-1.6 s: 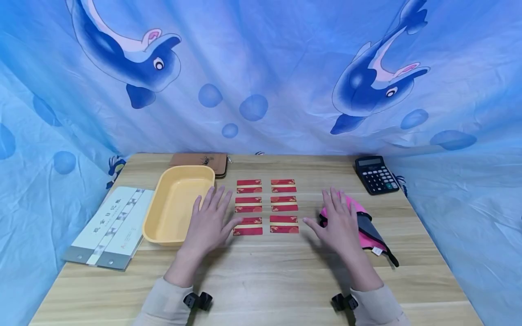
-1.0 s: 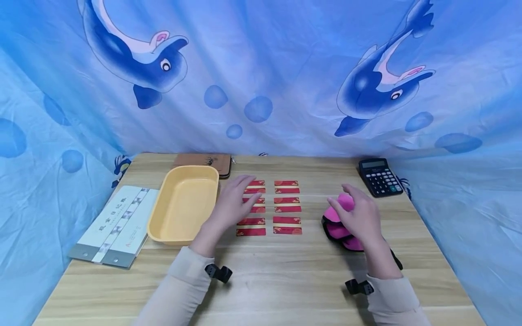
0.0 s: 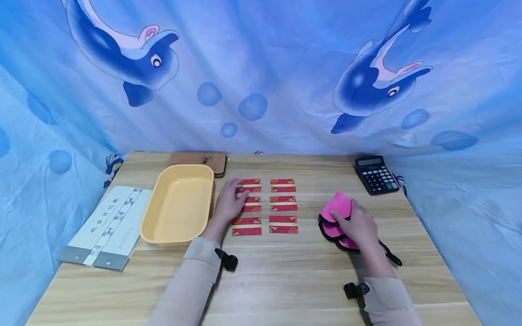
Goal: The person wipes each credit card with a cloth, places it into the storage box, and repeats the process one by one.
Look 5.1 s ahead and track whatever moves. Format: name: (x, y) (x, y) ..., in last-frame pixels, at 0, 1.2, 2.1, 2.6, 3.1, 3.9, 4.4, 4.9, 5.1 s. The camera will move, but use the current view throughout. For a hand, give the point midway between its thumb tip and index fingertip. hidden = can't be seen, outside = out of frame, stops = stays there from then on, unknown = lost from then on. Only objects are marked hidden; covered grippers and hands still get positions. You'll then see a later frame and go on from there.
pink cloth with black trim: hidden (346, 222) (347, 223) (346, 223) (339, 222) (313, 220) (297, 224) (308, 220) (305, 219)
red credit card with gold stripe: (250, 186) (249, 185) (248, 186) (254, 186) (265, 187) (283, 195) (293, 190) (280, 197) (281, 198)
left hand: (240, 185) (241, 185) (238, 181) (244, 184) (251, 185) (267, 193) (274, 195) (267, 196) (270, 198)

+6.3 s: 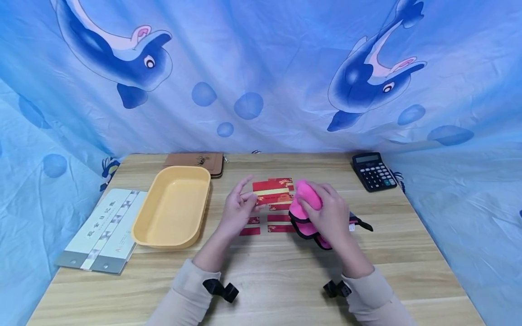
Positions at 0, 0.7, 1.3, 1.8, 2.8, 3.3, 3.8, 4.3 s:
pink cloth with black trim: (315, 216) (317, 216) (314, 217) (301, 221) (293, 219) (300, 216) (292, 217) (295, 214)
red credit card with gold stripe: (271, 191) (262, 183) (260, 184) (272, 192) stops
left hand: (253, 187) (248, 188) (246, 189) (258, 194) (267, 197) stops
right hand: (298, 192) (306, 191) (301, 194) (286, 198) (278, 197) (282, 193) (277, 196) (278, 194)

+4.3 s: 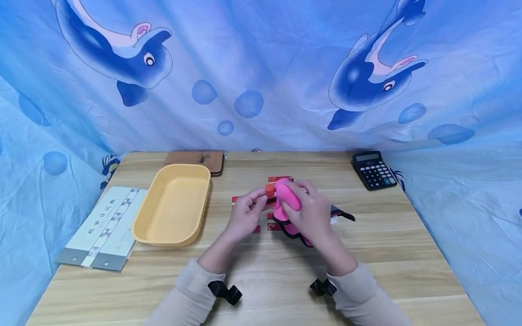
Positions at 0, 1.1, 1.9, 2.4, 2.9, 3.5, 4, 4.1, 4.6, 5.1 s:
pink cloth with black trim: (295, 213) (315, 213) (318, 216) (317, 217) (316, 217) (322, 218) (325, 221) (325, 223) (324, 227) (324, 231)
red credit card with gold stripe: (272, 192) (232, 165) (184, 173) (192, 184) (191, 190) stops
left hand: (265, 194) (213, 166) (161, 172) (170, 186) (171, 185) (193, 167) (240, 181) (246, 183) (254, 187) (265, 182)
right hand: (278, 193) (301, 189) (306, 192) (306, 193) (305, 194) (311, 193) (317, 197) (317, 197) (316, 202) (314, 206)

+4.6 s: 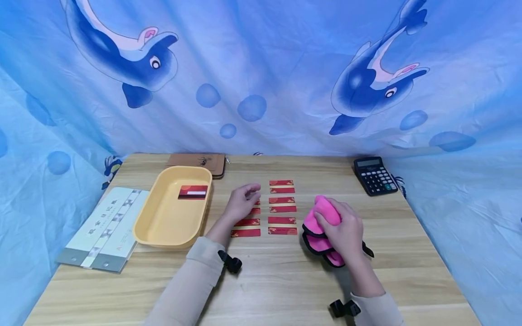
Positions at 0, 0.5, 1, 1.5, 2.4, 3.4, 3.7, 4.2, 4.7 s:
pink cloth with black trim: (325, 231) (325, 235) (325, 239) (325, 239) (325, 237) (308, 223) (301, 222) (301, 219) (291, 223)
red credit card with gold stripe: (282, 187) (282, 187) (282, 186) (277, 184) (279, 187) (278, 200) (278, 202) (279, 197) (278, 197)
left hand: (255, 190) (267, 185) (271, 183) (267, 180) (266, 186) (262, 198) (269, 200) (267, 195) (274, 198)
right hand: (318, 206) (316, 209) (315, 213) (315, 215) (316, 212) (293, 200) (284, 199) (287, 196) (274, 201)

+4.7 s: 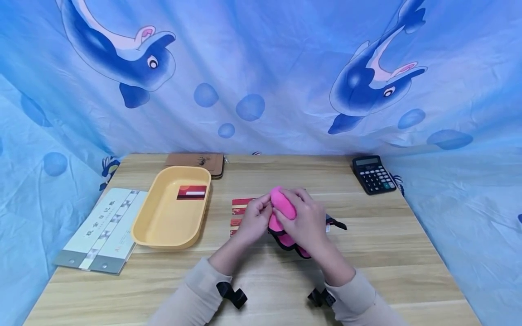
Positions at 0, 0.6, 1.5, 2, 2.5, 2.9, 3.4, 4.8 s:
pink cloth with black trim: (290, 223) (309, 218) (320, 217) (312, 218) (302, 218) (292, 220) (297, 218) (321, 216)
red credit card with gold stripe: (277, 197) (278, 198) (270, 193) (273, 190) (278, 195) (292, 189) (278, 195) (190, 174)
left hand: (273, 198) (257, 193) (255, 194) (256, 192) (268, 196) (272, 197) (273, 198) (168, 173)
right hand: (274, 201) (297, 193) (312, 192) (299, 194) (287, 195) (276, 198) (282, 196) (311, 192)

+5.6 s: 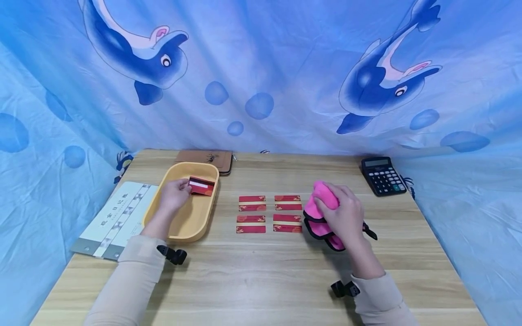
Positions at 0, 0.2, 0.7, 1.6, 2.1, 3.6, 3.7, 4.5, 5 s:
pink cloth with black trim: (326, 216) (326, 217) (329, 217) (327, 222) (330, 223) (327, 222) (325, 221) (312, 212) (294, 214)
red credit card with gold stripe: (252, 204) (252, 204) (252, 204) (252, 204) (252, 204) (251, 199) (253, 195) (283, 191) (298, 182)
left hand: (182, 184) (183, 184) (186, 174) (247, 194) (244, 200) (239, 192) (241, 190) (268, 186) (278, 188)
right hand: (316, 191) (316, 191) (318, 192) (318, 197) (320, 198) (315, 198) (314, 197) (297, 189) (279, 192)

